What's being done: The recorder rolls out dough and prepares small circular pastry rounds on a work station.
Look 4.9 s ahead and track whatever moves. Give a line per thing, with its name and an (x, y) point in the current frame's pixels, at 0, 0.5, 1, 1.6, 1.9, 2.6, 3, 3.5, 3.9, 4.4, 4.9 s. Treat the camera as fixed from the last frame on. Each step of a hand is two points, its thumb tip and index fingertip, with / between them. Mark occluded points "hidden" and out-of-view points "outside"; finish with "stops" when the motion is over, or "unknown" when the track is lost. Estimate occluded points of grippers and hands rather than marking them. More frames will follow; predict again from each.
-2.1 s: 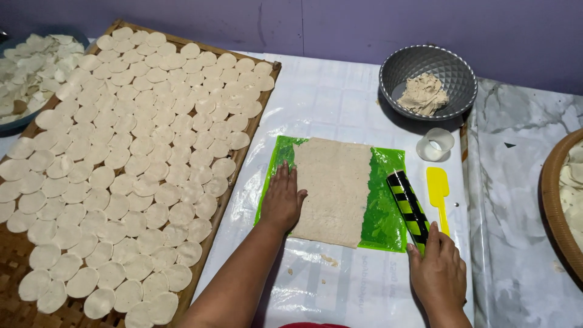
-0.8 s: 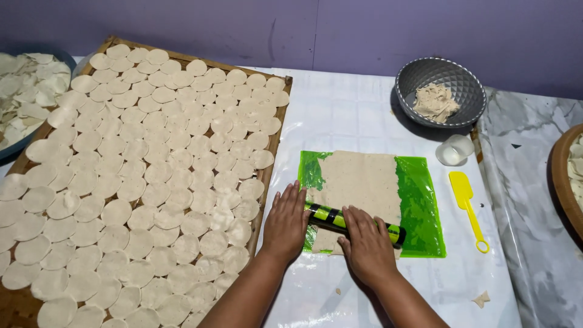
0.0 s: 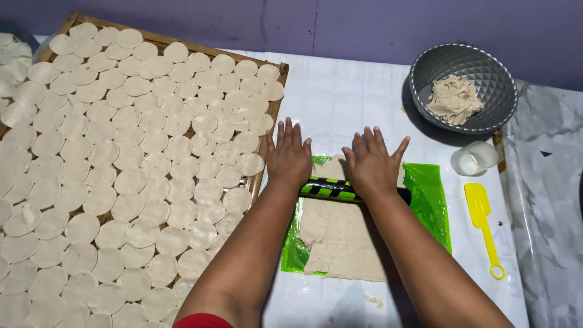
green and black striped rolling pin: (344, 190) (343, 204) (345, 162) (352, 154) (352, 187) (341, 245) (341, 264) (336, 284) (334, 327) (344, 265) (341, 308)
left hand: (308, 142)/(294, 124) (303, 189)/(294, 164) (312, 129)/(304, 112) (302, 103)/(291, 87) (296, 127)/(281, 103) (300, 211)/(292, 181) (308, 205)/(289, 178) (302, 244)/(292, 212) outside/(298, 291) (321, 229)/(311, 210) (313, 303)/(304, 265)
right hand: (347, 150)/(358, 135) (331, 215)/(349, 182) (343, 139)/(352, 126) (360, 172)/(368, 149) (362, 207)/(369, 182) (350, 226)/(355, 200) (358, 216)/(366, 189) (355, 250)/(361, 220) outside/(356, 290) (364, 232)/(365, 212) (355, 315)/(366, 275)

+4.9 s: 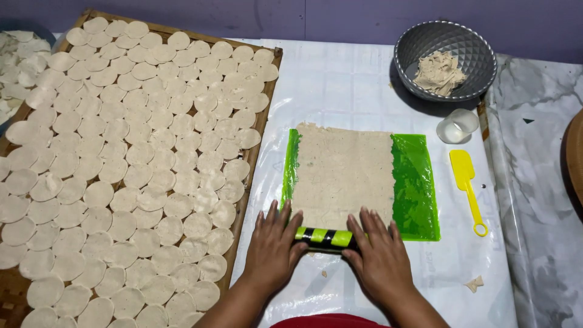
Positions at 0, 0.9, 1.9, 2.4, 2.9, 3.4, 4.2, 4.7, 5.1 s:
green and black striped rolling pin: (328, 239) (332, 145) (396, 141) (411, 144) stops
yellow plastic spatula: (467, 189) (467, 189) (467, 189) (471, 181) (318, 242) (384, 244) (396, 268) (345, 274) (403, 260)
trimmed strip of dough: hidden hidden hidden hidden hidden (312, 247) (328, 244) (327, 244) (348, 256)
left hand: (305, 242)/(297, 210) (306, 114)/(301, 100) (312, 250)/(316, 227) (297, 271)/(304, 250) (298, 275)/(304, 254) (300, 270)/(302, 253) (311, 262)/(311, 257) (310, 260)/(312, 247) (348, 287)/(352, 277)
right hand: (344, 251)/(352, 215) (351, 119)/(358, 108) (394, 152)/(415, 150) (466, 192)/(480, 186) (318, 250)/(321, 244) (383, 252)/(382, 244) (393, 266)/(400, 270) (341, 275)/(350, 278) (400, 263)/(406, 258)

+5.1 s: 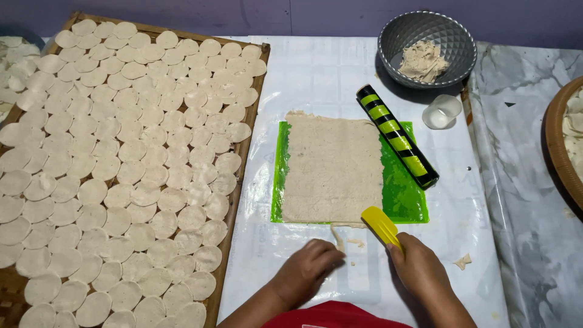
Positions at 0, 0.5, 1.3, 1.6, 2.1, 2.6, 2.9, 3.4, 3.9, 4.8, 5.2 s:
green and black striped rolling pin: (397, 137) (397, 137) (397, 137) (397, 137) (397, 137) (397, 137) (397, 137) (397, 137) (397, 137) (368, 144) (323, 187)
yellow plastic spatula: (394, 242) (397, 252) (387, 158) (329, 99) (332, 100) (394, 106) (407, 146) (414, 203) (409, 224) (402, 232) (402, 232)
trimmed strip of dough: (338, 237) (354, 228) (295, 154) (294, 160) (289, 156) (292, 164) (292, 164) (292, 164) (292, 164) (292, 164) hidden
left hand: (339, 267)/(343, 258) (340, 245)/(352, 230) (285, 152)/(290, 137) (280, 170)/(292, 151) (274, 154)/(280, 136) (294, 109)/(290, 100) (314, 97)/(311, 97) (297, 101)/(294, 92) (299, 170)/(291, 157) (246, 160)/(236, 136) (271, 160)/(268, 143)
right hand: (390, 244)/(396, 240) (395, 252)/(399, 257) (388, 166)/(391, 160) (330, 111)/(330, 103) (332, 107)/(332, 104) (400, 112)/(392, 109) (410, 154)/(408, 146) (416, 211)/(420, 201) (413, 233)/(415, 221) (378, 163)/(386, 136) (323, 196)/(328, 162)

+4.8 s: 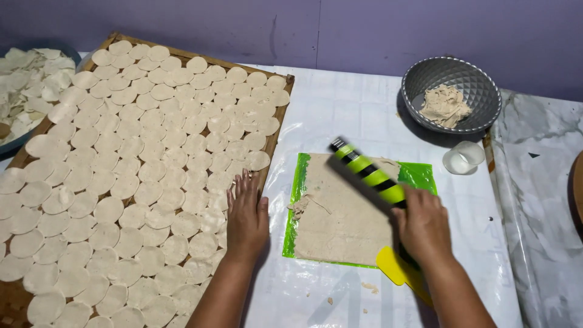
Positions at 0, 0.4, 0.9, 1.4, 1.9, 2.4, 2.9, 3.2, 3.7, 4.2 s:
green and black striped rolling pin: (383, 184) (332, 221) (334, 183) (326, 198) (330, 223) (327, 184) (328, 213) (325, 216) (325, 236) (329, 246)
left hand: (264, 198)/(255, 173) (287, 198)/(285, 179) (296, 134)/(286, 118) (290, 163)/(280, 146) (288, 209)/(276, 186) (291, 140)/(277, 124) (285, 196)/(276, 174) (286, 194)/(272, 171) (283, 220)/(274, 196) (283, 259)/(270, 228)
right hand: (396, 211)/(405, 184) (337, 239)/(344, 205) (341, 156)/(349, 141) (338, 182)/(344, 162) (334, 231)/(348, 199) (334, 152)/(343, 132) (335, 209)/(350, 183) (342, 198)/(354, 178) (334, 228)/(339, 201) (342, 260)/(335, 233)

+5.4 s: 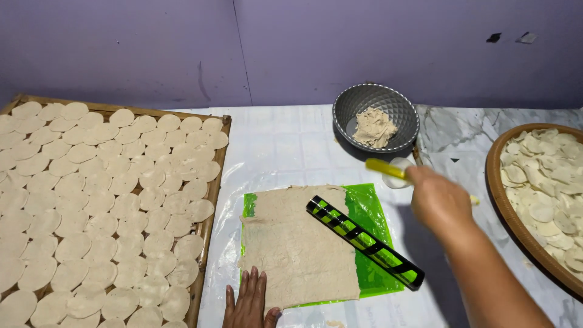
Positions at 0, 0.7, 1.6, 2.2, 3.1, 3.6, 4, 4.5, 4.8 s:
green and black striped rolling pin: (364, 242) (364, 242) (364, 242) (364, 242) (369, 238) (290, 239) (292, 221) (289, 206) (292, 223)
yellow plastic spatula: (407, 176) (379, 126) (367, 148) (279, 246) (313, 319) stops
small lump of dough: hidden hidden (336, 141) (256, 228) (251, 233) hidden hidden hidden hidden
left hand: (276, 305)/(258, 275) (260, 295)/(257, 279) (253, 307)/(245, 280) (246, 219)/(239, 198) (226, 212)/(219, 189) (237, 225)/(228, 202) (237, 192)/(224, 175) (237, 170)/(223, 154) (236, 208)/(223, 186)
right hand: (423, 186)/(410, 180) (385, 129)/(384, 128) (366, 144)/(366, 153) (290, 260)/(274, 237) (355, 248)/(358, 218) (282, 250)/(273, 223) (271, 209)/(277, 192) (269, 178)/(276, 160) (271, 214)/(280, 189)

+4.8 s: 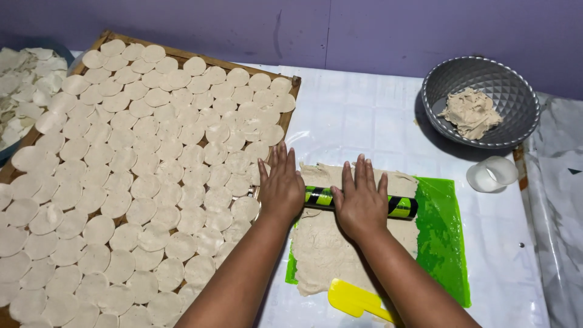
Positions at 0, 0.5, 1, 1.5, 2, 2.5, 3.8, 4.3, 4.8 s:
green and black striped rolling pin: (352, 201) (342, 214) (345, 239) (343, 218) (342, 241) (339, 221) (337, 250) (332, 273) (332, 283)
yellow plastic spatula: (366, 302) (366, 302) (366, 302) (366, 302) (366, 302) (416, 311) (473, 275) stops
left hand: (297, 173)/(288, 149) (300, 164)/(286, 136) (295, 210)/(285, 180) (296, 175)/(283, 151) (286, 214)/(278, 188) (290, 194)/(283, 174) (301, 223)/(284, 191) (290, 252)/(281, 221) (271, 292)/(281, 265)
right hand: (334, 188)/(347, 163) (354, 174)/(365, 152) (351, 233)/(360, 206) (349, 191)/(356, 167) (351, 270)/(367, 239) outside/(433, 325) (355, 244)/(366, 215) (353, 268)/(361, 237) (366, 313)/(357, 279)

